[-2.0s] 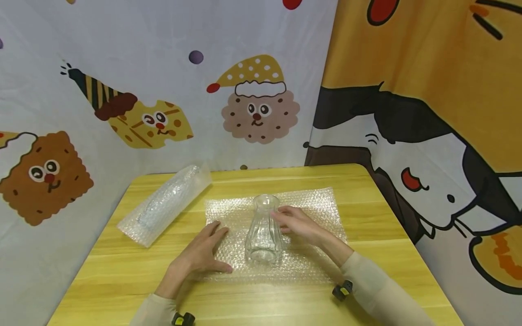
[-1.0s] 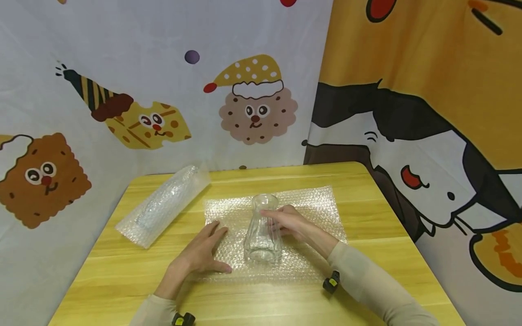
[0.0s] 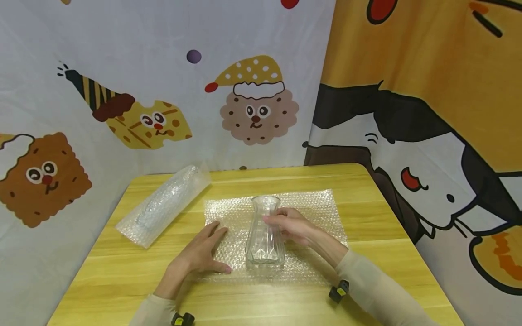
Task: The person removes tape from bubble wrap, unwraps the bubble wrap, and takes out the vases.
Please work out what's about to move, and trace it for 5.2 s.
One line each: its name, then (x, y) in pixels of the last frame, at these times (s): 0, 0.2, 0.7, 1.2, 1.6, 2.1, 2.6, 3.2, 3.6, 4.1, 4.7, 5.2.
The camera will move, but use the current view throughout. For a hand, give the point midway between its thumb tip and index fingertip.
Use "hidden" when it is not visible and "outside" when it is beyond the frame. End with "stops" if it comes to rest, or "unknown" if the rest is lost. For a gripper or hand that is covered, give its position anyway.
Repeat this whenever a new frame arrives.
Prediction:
clear flared glass vase: (266, 235) (266, 236) (267, 237) (274, 217) (288, 192) (298, 170) (301, 162) (298, 164) stops
right hand: (268, 219) (269, 219) (271, 220) (284, 202) (298, 183) (305, 160) (306, 154) (301, 156) (300, 156) (299, 153) (305, 154) (290, 197)

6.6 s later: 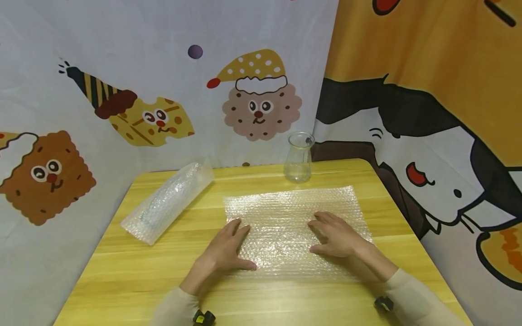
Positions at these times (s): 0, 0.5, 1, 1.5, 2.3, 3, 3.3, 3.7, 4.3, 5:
bubble wrap sheet: (295, 232) (309, 234) (318, 236) stops
left hand: (254, 246) (267, 248) (276, 251) (278, 252) (279, 249) (244, 222) (219, 211) (183, 197) (164, 186) (161, 192)
right hand: (311, 237) (325, 239) (333, 241) (335, 242) (327, 232) (293, 215) (269, 212) (239, 207) (208, 202) (193, 203)

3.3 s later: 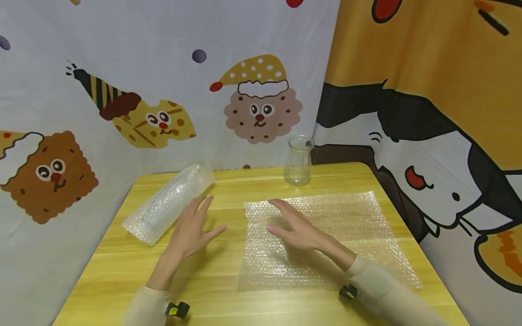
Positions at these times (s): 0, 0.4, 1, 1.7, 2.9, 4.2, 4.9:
bubble wrap sheet: (169, 203) (169, 203) (169, 203) (170, 203) (186, 206) (260, 224) (273, 231)
pale blue glass vase: (170, 200) (170, 200) (170, 200) (171, 200) (186, 204) (261, 224) (273, 231)
left hand: (219, 212) (185, 198) (166, 187) (162, 192) (181, 202) (253, 217) (269, 224)
right hand: (270, 214) (240, 208) (209, 203) (194, 204) (198, 204) (273, 220) (287, 226)

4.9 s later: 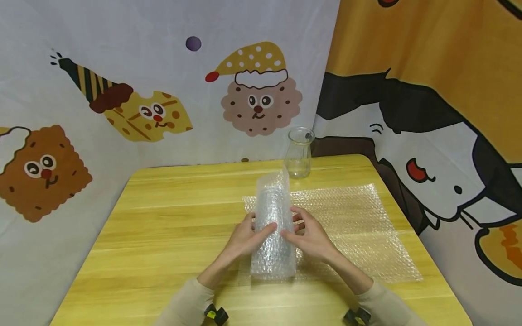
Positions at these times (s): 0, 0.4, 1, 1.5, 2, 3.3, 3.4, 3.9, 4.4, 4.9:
left hand: (269, 220) (267, 220) (275, 217) (276, 219) (277, 219) (280, 221) (281, 221) (282, 221) (279, 221) (276, 221)
right hand: (287, 221) (287, 223) (287, 223) (288, 219) (282, 215) (291, 211) (292, 211) (292, 210) (295, 208) (308, 210)

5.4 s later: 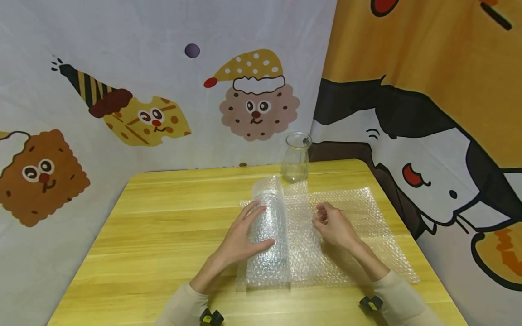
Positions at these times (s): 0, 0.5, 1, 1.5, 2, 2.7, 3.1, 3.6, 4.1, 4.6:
pale blue glass vase: (268, 234) (268, 233) (268, 233) (266, 233) (260, 233) (258, 234) (257, 234) (254, 234) (249, 234) (243, 234)
right hand: (316, 215) (296, 220) (294, 236) (293, 241) stops

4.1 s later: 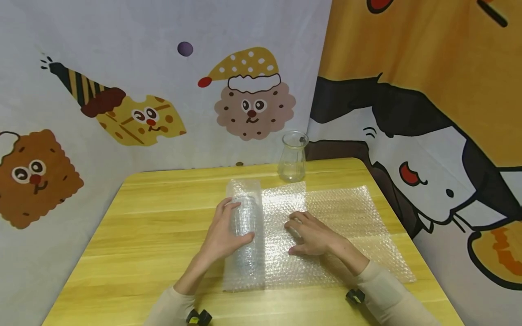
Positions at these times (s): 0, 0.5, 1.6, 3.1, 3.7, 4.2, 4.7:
bubble wrap sheet: (267, 235) (264, 235) (261, 235) (258, 235) (256, 235) stops
pale blue glass vase: (245, 235) (239, 235) (234, 236) (227, 235) (222, 236) (216, 237) (212, 238)
left hand: (248, 220) (235, 222) (226, 222) (234, 224) (222, 222) (212, 224) (201, 225)

